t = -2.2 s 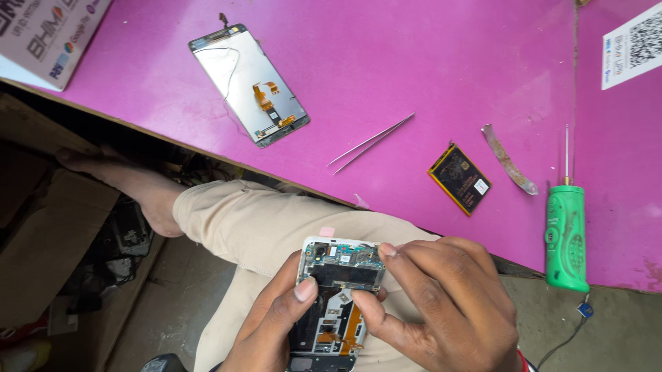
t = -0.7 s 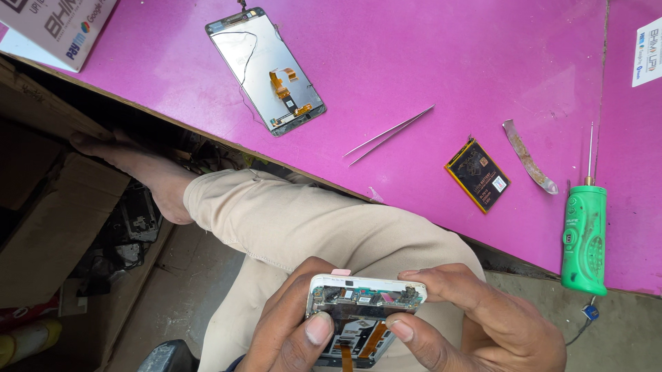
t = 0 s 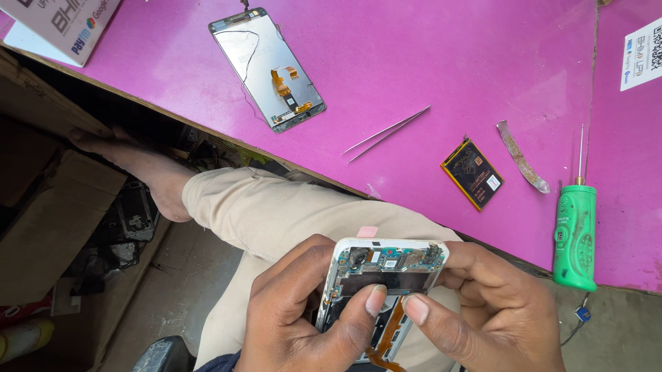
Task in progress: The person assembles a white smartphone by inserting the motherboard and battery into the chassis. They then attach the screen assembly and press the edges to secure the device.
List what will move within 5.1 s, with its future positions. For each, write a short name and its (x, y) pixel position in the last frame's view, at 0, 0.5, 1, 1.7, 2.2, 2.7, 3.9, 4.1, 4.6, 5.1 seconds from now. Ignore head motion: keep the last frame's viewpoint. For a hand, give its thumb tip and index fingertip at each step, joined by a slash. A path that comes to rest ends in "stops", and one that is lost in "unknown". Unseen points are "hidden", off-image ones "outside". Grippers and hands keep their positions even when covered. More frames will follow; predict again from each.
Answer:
white smartphone chassis: (374, 302) (378, 306) (389, 309) (369, 307) (361, 308) (362, 311) (365, 307) stops
left hand: (377, 298)/(374, 266) (378, 303)/(375, 260) (395, 318)/(385, 282) (370, 305)/(368, 270) (366, 303)/(361, 271) (368, 307)/(365, 273) (375, 315)/(369, 286) (374, 318)/(367, 289) (379, 317)/(372, 288) (381, 319)/(374, 289)
right hand: (418, 305)/(413, 256) (417, 311)/(414, 260) (396, 312)/(425, 233) (413, 290)/(431, 223) (414, 293)/(432, 219) (427, 270)/(401, 237) (406, 284)/(421, 242) (410, 288)/(419, 222) (411, 291)/(427, 238) (409, 289)/(430, 225)

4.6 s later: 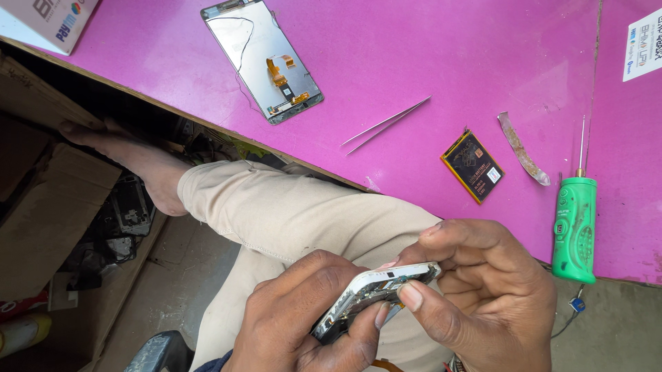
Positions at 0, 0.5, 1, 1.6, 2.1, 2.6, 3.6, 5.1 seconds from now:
white smartphone chassis: (369, 303) (371, 302) (342, 286) (359, 289) (366, 293) (363, 294) (377, 276) (370, 276)
left hand: (380, 314)/(374, 284) (382, 316)/(376, 286) (340, 265)/(336, 222) (364, 282)/(359, 247) (367, 289)/(366, 251) (364, 283)/(364, 245) (355, 321)/(362, 254) (374, 296)/(350, 263)
right hand: (413, 288)/(430, 233) (411, 285)/(434, 220) (407, 316)/(444, 188) (391, 289)/(436, 200) (397, 287)/(432, 203) (396, 285)/(415, 211) (413, 265)/(427, 217) (405, 273)/(418, 233)

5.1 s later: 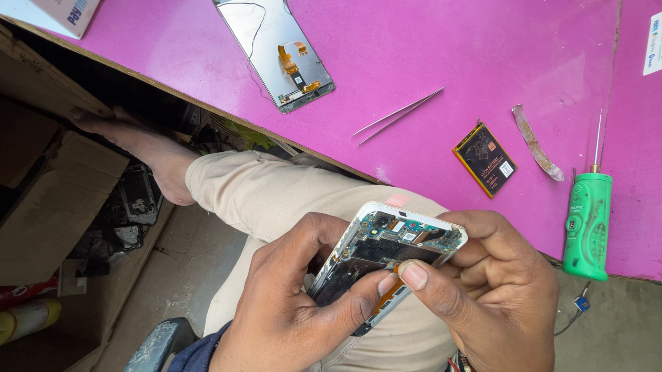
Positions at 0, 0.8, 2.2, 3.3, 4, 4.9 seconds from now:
white smartphone chassis: (381, 267) (376, 268) (372, 268) (321, 238) (311, 236) (312, 234)
left hand: (385, 286)/(361, 253) (379, 285)/(372, 236) (381, 285)/(371, 247) (329, 222)/(322, 191) (315, 220)/(309, 188) (317, 218)/(311, 191)
right hand: (416, 264)/(429, 224) (413, 270)/(424, 230) (391, 275)/(405, 217) (475, 171)/(485, 151) (429, 158)/(430, 143) (454, 160)/(459, 143)

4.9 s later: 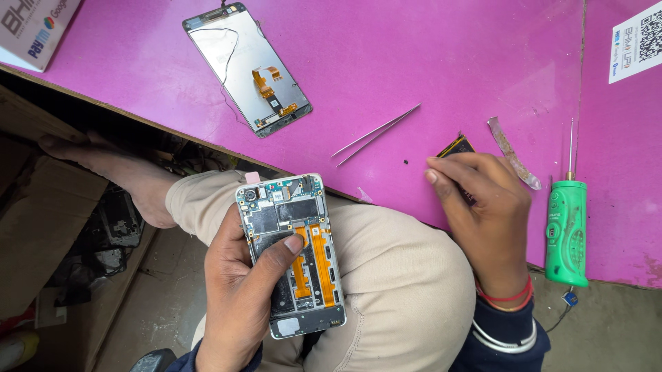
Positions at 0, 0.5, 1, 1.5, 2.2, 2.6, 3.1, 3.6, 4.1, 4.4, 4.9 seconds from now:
tiny black component: (405, 161) (405, 161) (405, 161) (405, 161) (405, 161) (420, 186) (446, 231) (458, 231) (419, 176) (413, 172) (404, 166)
right hand: (432, 173)/(435, 156) (408, 168)/(411, 158) (421, 171)/(417, 157) (451, 183)/(485, 149) (409, 175)/(411, 158) (436, 170)/(446, 159) (455, 249)/(469, 213) (473, 232)/(552, 196) (427, 182)/(457, 134) (415, 171)/(415, 128) (420, 169)/(436, 124)

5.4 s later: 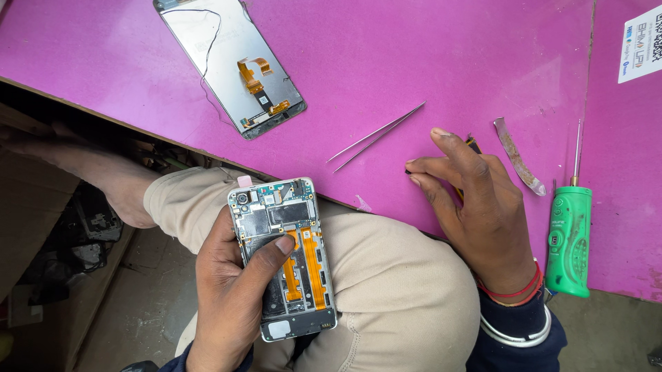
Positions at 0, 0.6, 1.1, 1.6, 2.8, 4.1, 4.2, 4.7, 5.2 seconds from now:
white smartphone chassis: (282, 259) (282, 260) (285, 259) (285, 259) (302, 284) (300, 296) (302, 298) (306, 300) (336, 324)
black battery with yellow edges: (469, 176) (469, 176) hidden hidden (408, 318) (327, 320) (319, 324) (314, 328) (328, 354)
tiny black component: (408, 172) (406, 170) (405, 169) (404, 168) (391, 171) stops
left hand: (286, 242)/(279, 214) (284, 242)/(280, 209) (286, 242)/(282, 212) (286, 241)/(281, 215) (306, 266)/(302, 234) (326, 298)/(291, 237) (332, 298)/(296, 235) (338, 296)/(302, 247) (362, 344)/(319, 269)
right hand: (416, 178)/(439, 132) (416, 179)/(445, 135) (415, 170)/(441, 122) (418, 168)/(455, 131) (443, 308)/(469, 273) (365, 317)/(382, 284) (356, 318)/(372, 286) (377, 311)/(400, 268) (394, 307)/(390, 258)

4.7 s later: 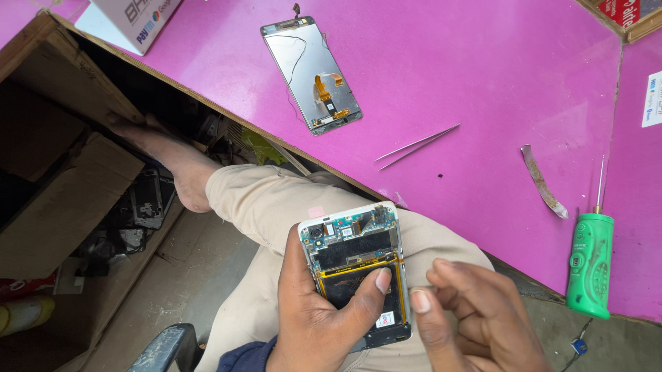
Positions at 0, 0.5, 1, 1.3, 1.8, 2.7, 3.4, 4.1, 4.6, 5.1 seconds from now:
white smartphone chassis: (355, 277) (380, 301) (374, 298) (378, 305) (330, 271) (264, 323) (292, 287) (297, 290) stops
black battery with yellow edges: (363, 299) (374, 323) (370, 321) (371, 329) (345, 294) (282, 350) hidden hidden hidden hidden
left hand: (383, 276)/(354, 233) (404, 318)/(369, 251) (395, 313)/(368, 249) (399, 324)/(369, 256) (356, 275)/(315, 229) (211, 304)/(288, 295) (289, 251)/(301, 251) (312, 267)/(314, 255) (310, 266)/(312, 253) (314, 262)/(315, 253)
right hand: (414, 297)/(437, 260) (431, 292)/(430, 250) (419, 289)/(434, 240) (422, 305)/(420, 258) (365, 327)/(377, 258) (325, 324)/(306, 304) (355, 305)/(340, 295) (333, 293)/(322, 289) stops

